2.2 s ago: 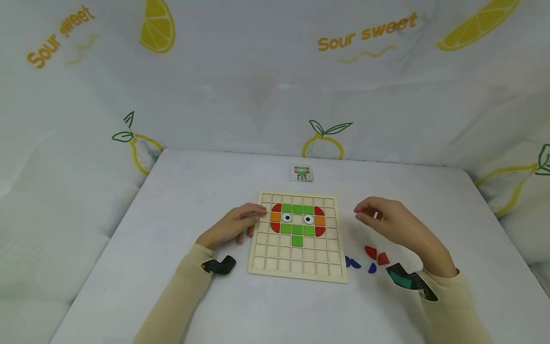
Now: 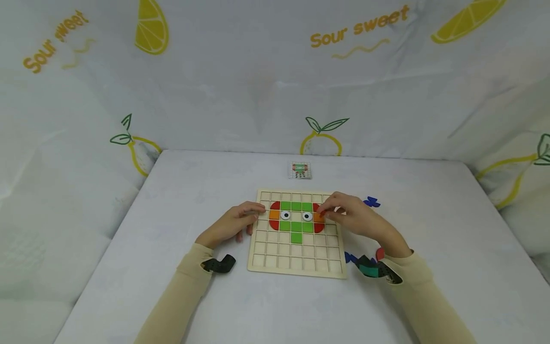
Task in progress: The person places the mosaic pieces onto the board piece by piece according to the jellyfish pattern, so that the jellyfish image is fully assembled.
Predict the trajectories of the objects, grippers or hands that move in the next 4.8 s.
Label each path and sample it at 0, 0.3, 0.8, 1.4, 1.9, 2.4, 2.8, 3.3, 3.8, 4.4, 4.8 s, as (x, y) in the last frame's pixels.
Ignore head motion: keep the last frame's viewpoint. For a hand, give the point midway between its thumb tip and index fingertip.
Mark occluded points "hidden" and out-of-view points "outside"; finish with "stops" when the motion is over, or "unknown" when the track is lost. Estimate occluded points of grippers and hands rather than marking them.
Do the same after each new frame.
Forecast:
red quarter-circle piece: (323, 215) (317, 226) (311, 237) stops
red quarter-circle piece: (380, 253) (380, 253) (380, 253) (380, 253) (380, 253) (380, 253) (380, 253) (380, 253) (381, 255) (365, 231) (356, 224)
right hand: (329, 216) (321, 226) (316, 233) (312, 237) (312, 239) (315, 237) (354, 231) (376, 224) (381, 235) (374, 224) (362, 222)

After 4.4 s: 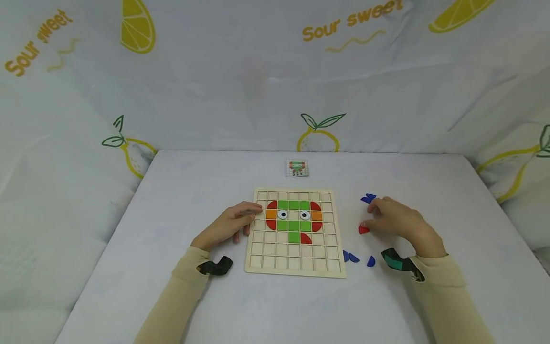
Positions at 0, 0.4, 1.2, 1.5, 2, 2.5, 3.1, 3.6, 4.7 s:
red quarter-circle piece: (363, 229) (354, 223) (352, 220) (352, 220) (351, 218) (349, 213) (334, 209) (322, 206) (284, 230)
right hand: (373, 221) (360, 219) (354, 224) (354, 225) (354, 222) (352, 217) (338, 213) (326, 209) (285, 240)

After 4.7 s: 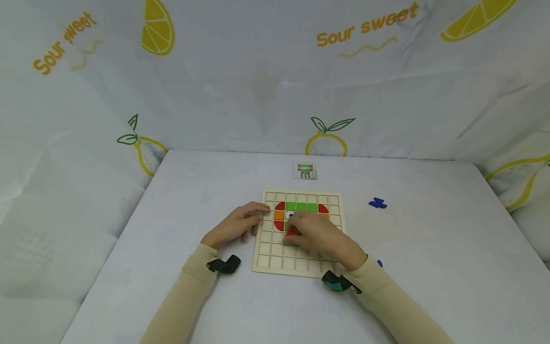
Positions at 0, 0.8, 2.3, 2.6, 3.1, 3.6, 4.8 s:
right hand: (292, 241) (292, 245) (325, 212) (336, 207) (359, 192) (379, 185) (386, 202)

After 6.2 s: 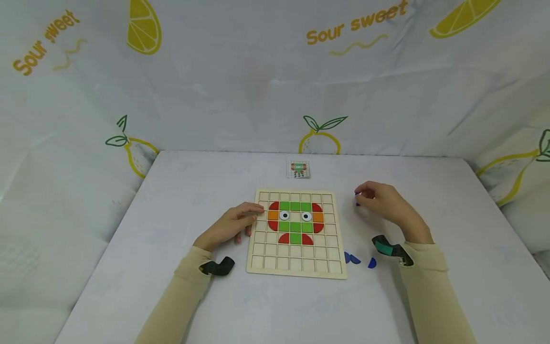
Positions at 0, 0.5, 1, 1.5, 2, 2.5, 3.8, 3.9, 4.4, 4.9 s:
blue semicircle piece: (358, 199) (342, 198) (333, 204) (320, 219) (312, 234) (310, 251) stops
right hand: (363, 196) (348, 198) (339, 204) (326, 221) (320, 234) (317, 250) (312, 248) (312, 242) (347, 201) (383, 201)

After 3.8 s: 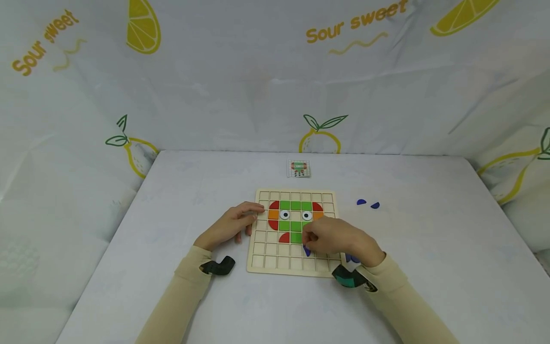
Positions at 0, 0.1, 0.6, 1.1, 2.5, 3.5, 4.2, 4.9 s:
blue semicircle piece: (376, 205) (376, 205) (376, 205) (376, 205) (376, 208) (375, 209) (362, 211) (347, 214)
left hand: (267, 215) (267, 215) (267, 215) (267, 216) (256, 220) (256, 219) (256, 222) (257, 224)
right hand: (313, 247) (313, 241) (348, 201) (383, 200) (383, 210) (386, 210) (387, 209) (356, 215)

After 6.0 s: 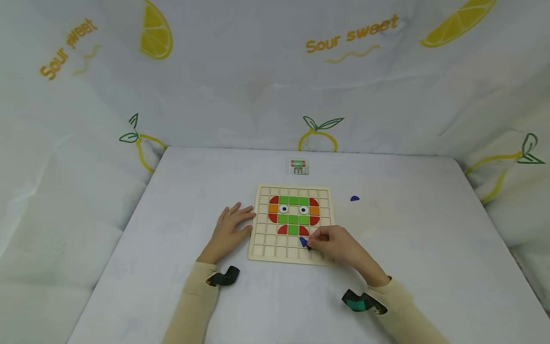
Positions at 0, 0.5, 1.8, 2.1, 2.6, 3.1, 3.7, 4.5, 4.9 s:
blue semicircle piece: (362, 253) (362, 253) (362, 253) (362, 253) (362, 253) (362, 253) (345, 234) (315, 224) (299, 229)
right hand: (316, 246) (313, 253) (349, 232) (359, 239) (368, 255) (368, 260) (349, 239) (320, 230) (303, 236)

